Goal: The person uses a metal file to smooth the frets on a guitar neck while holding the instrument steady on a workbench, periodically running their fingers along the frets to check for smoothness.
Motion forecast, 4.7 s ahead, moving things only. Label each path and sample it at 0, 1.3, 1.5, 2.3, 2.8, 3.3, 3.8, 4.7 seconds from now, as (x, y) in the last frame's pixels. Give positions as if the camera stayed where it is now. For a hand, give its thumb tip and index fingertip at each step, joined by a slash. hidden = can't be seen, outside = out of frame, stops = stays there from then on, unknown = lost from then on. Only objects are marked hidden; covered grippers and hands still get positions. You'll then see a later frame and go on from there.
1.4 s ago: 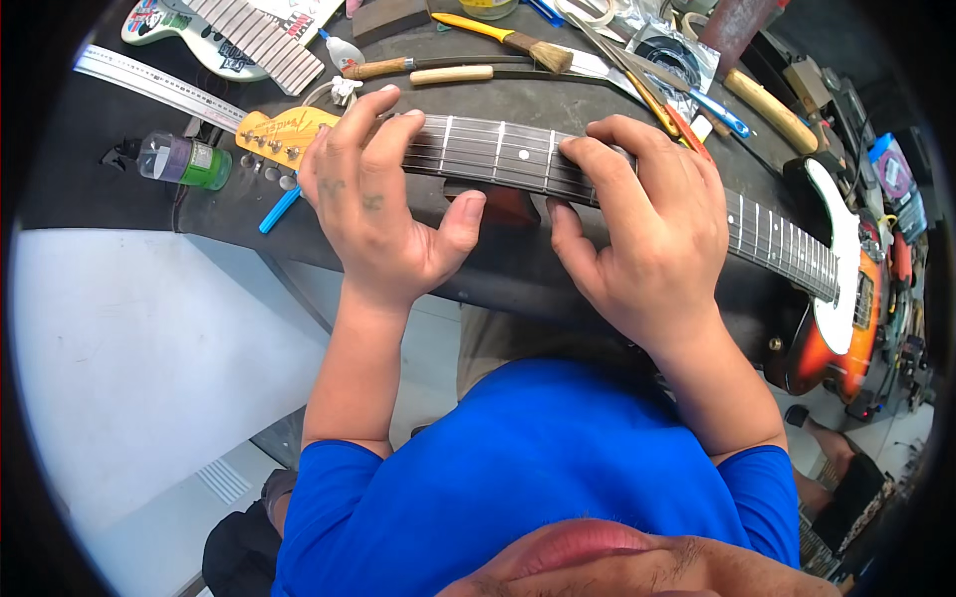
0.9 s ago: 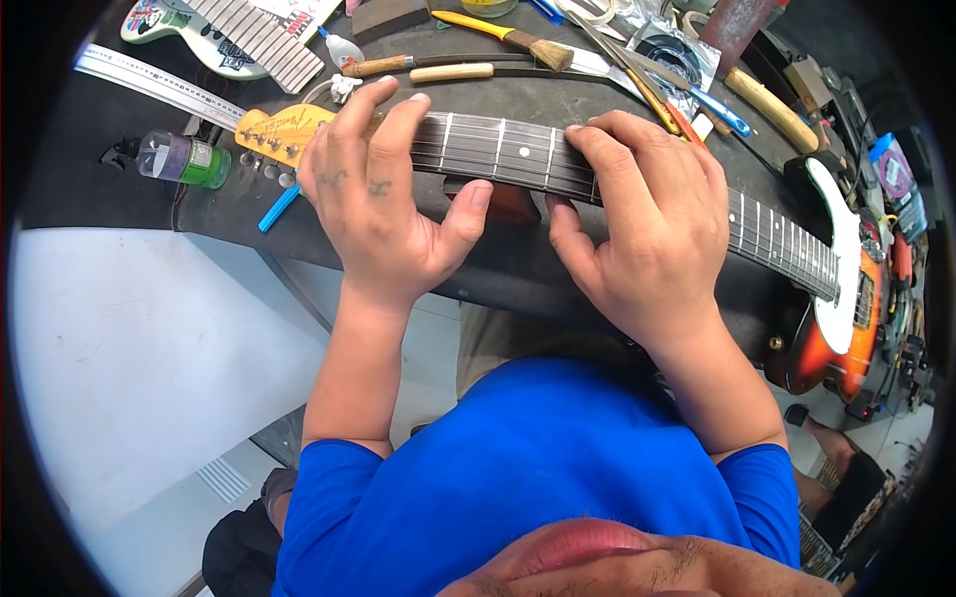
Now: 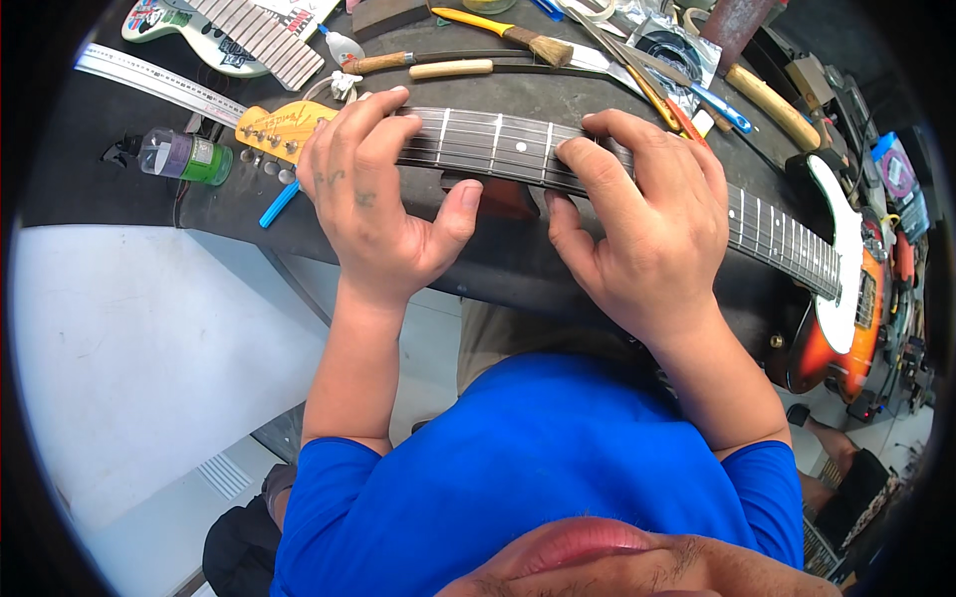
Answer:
left hand: (479, 179)/(417, 119) (369, 123)/(361, 117) (360, 129)/(357, 126) (370, 120)/(351, 129) (377, 120)/(361, 121) (283, 187)/(269, 173) (282, 171)/(272, 162) (262, 164)/(275, 171)
right hand: (575, 199)/(572, 150) (568, 198)/(583, 130) (567, 199)/(582, 132) (768, 199)/(773, 152) (703, 196)/(709, 158) (652, 321)/(654, 310) (637, 315)/(635, 305) (624, 314)/(623, 306)

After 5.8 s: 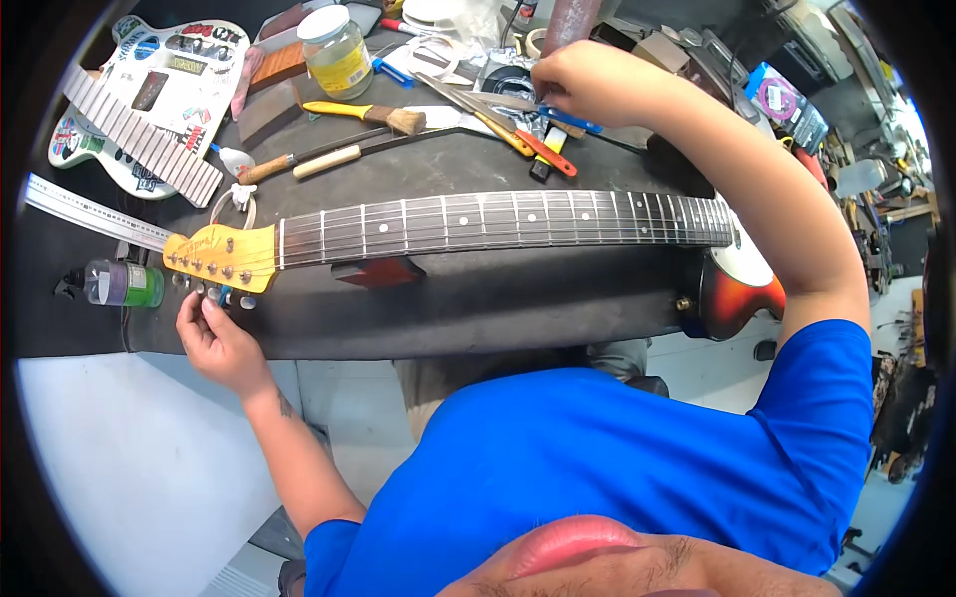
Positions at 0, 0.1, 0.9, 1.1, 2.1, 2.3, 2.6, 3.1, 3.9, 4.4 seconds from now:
yellow-handled metal file: (476, 113) (476, 113) (466, 111) (491, 82) (353, 218) (346, 228) (353, 225) (334, 226) (343, 225) (328, 230)
left hand: (203, 305)/(198, 293) (204, 306)/(197, 297) (199, 318)/(190, 308) (266, 286)/(250, 253) (303, 270)/(273, 239) (303, 266)/(275, 236) (300, 268)/(263, 237) (288, 276)/(248, 238) (283, 280)/(239, 238) (281, 283)/(239, 239)
right hand: (552, 100)/(550, 93) (539, 106)/(542, 97) (507, 140)/(515, 119) (538, 95)/(538, 88) (449, 215)/(372, 190) (452, 219)/(372, 203) (469, 211)/(387, 199) (459, 204)/(369, 203) (469, 206)/(377, 207) (456, 212)/(363, 212)

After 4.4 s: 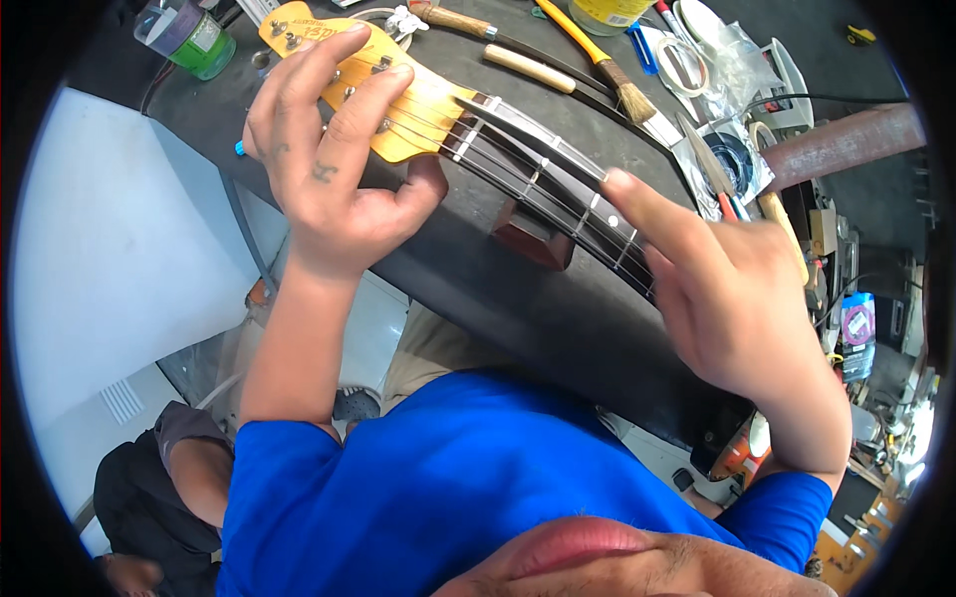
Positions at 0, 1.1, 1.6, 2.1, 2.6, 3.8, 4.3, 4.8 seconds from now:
yellow-handled metal file: (587, 175) (551, 152) (551, 148) (599, 191) (604, 191) (797, 228) (788, 323) (570, 360)
left hand: (395, 150)/(401, 63) (394, 148)/(398, 63) (395, 143)/(398, 61) (393, 148)/(401, 63) (397, 153)/(398, 67) (458, 169)/(396, 77) (456, 184)/(455, 104) (431, 169)/(447, 102)
right hand: (666, 252)/(605, 177) (645, 236)/(578, 163) (647, 230)/(584, 159) (668, 257)/(612, 186) (666, 259)/(607, 187) (798, 296)/(814, 236) (776, 386)/(799, 332) (581, 370)/(584, 350)

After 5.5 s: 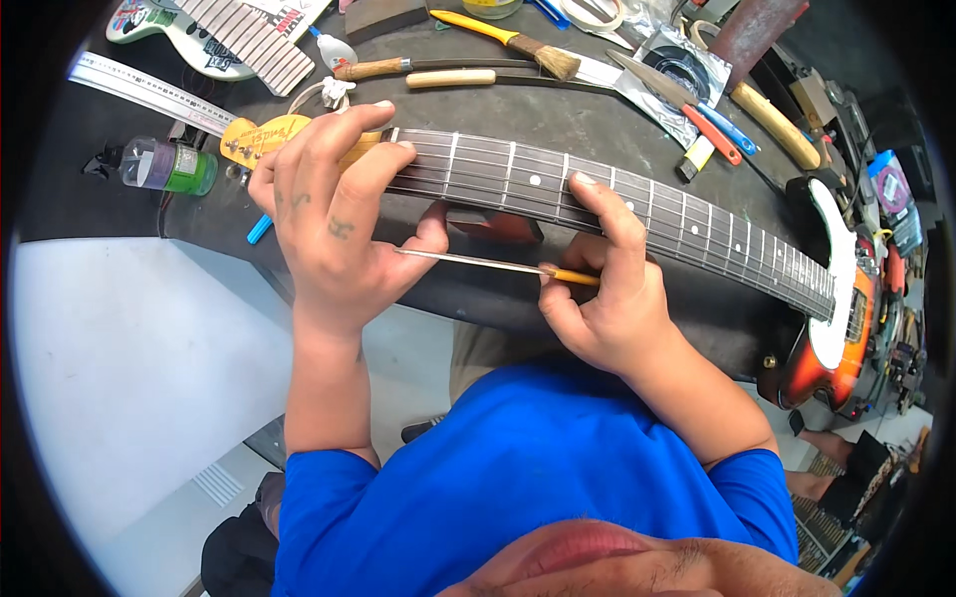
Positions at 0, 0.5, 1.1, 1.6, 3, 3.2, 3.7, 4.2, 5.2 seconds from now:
yellow-handled metal file: (515, 267) (508, 271) (515, 301) (509, 302) (571, 142) (550, 144) (500, 144) (528, 157) (497, 148)
left hand: (423, 209)/(411, 146) (393, 207)/(384, 143) (358, 142)/(361, 136) (350, 143)/(358, 130) (404, 183)/(360, 137) (405, 184)/(363, 137) (403, 182)/(347, 135) unknown
right hand: (549, 281)/(574, 179) (548, 273)/(586, 167) (546, 292)/(594, 180) (541, 293)/(591, 183) (646, 174)/(569, 131) (622, 166)/(544, 130) (597, 164)/(505, 133) (622, 185)/(515, 141) (617, 176)/(511, 136)

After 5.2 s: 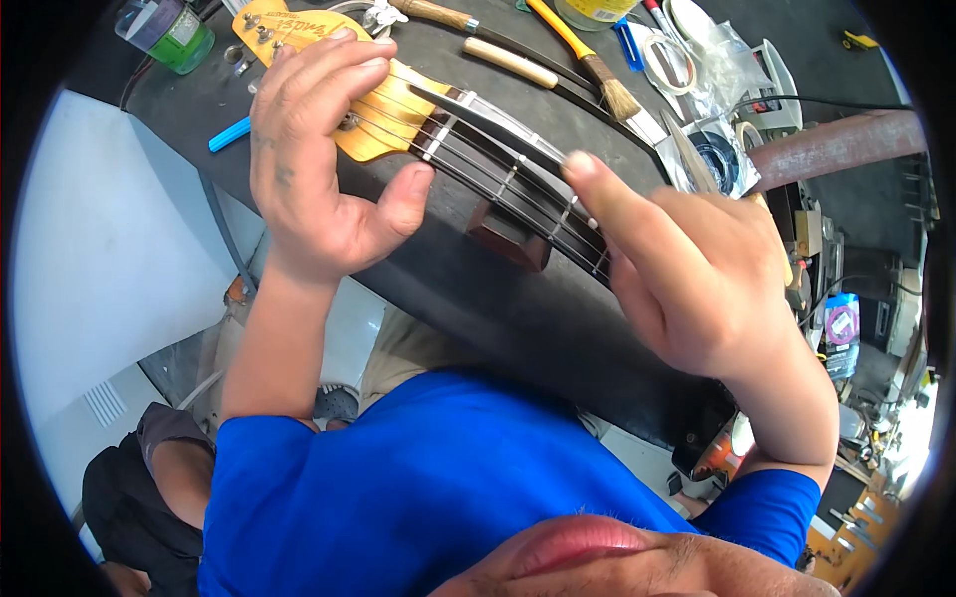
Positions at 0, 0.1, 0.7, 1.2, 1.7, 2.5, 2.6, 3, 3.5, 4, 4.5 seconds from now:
yellow-handled metal file: (548, 163) (584, 193) (565, 176) (573, 188) (511, 146) (691, 124) (719, 159) (718, 183) stops
left hand: (428, 153)/(380, 58) (427, 156)/(380, 60) (431, 162)/(384, 61) (421, 157)/(369, 50) (419, 154)/(365, 43) (425, 183)/(299, 28) (445, 189)/(378, 38) (468, 237)/(451, 114) (374, 122)/(403, 52) (379, 124)/(397, 53) (425, 144)/(439, 73)
right hand: (649, 244)/(584, 164) (660, 257)/(601, 178) (648, 247)/(584, 167) (649, 253)/(587, 176) (630, 236)/(557, 158) (716, 187)/(709, 136) (742, 207)/(739, 191) (770, 241)/(776, 211) (751, 417)/(759, 411) (753, 395)/(763, 388) (745, 353)/(759, 362)

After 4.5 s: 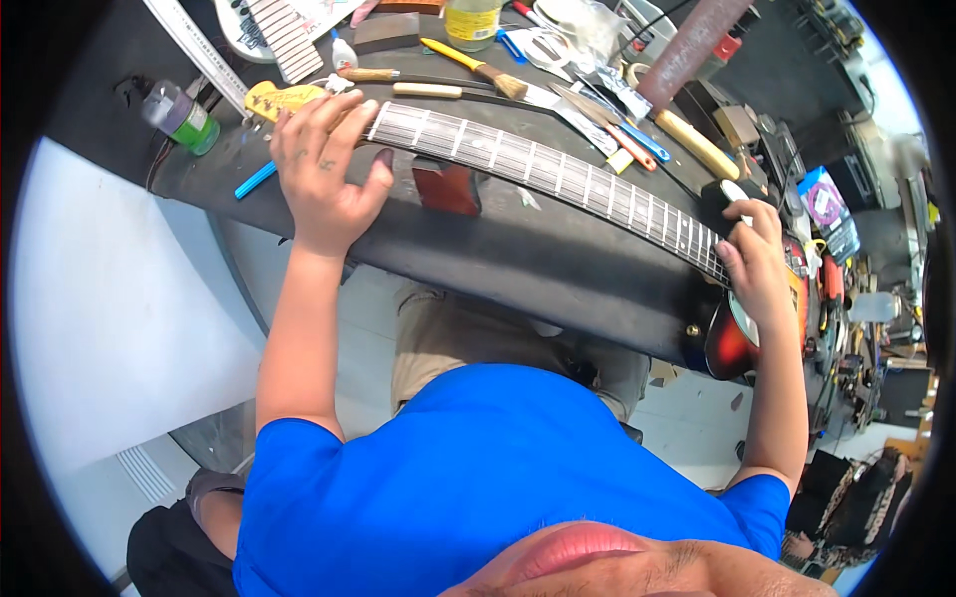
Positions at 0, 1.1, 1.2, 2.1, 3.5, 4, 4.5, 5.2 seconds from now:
left hand: (380, 154)/(372, 104) (392, 151)/(384, 109) (392, 150)/(384, 109) (385, 160)/(405, 120) (385, 159)/(408, 107) (387, 153)/(407, 103) (386, 157)/(408, 109) (386, 157)/(403, 121)
right hand: (721, 247)/(739, 251) (450, 123)/(462, 107) (451, 123)/(464, 108) (493, 232)/(508, 151) (492, 228)/(513, 143) (490, 225)/(516, 133) (490, 228)/(511, 145) (490, 230)/(508, 150)

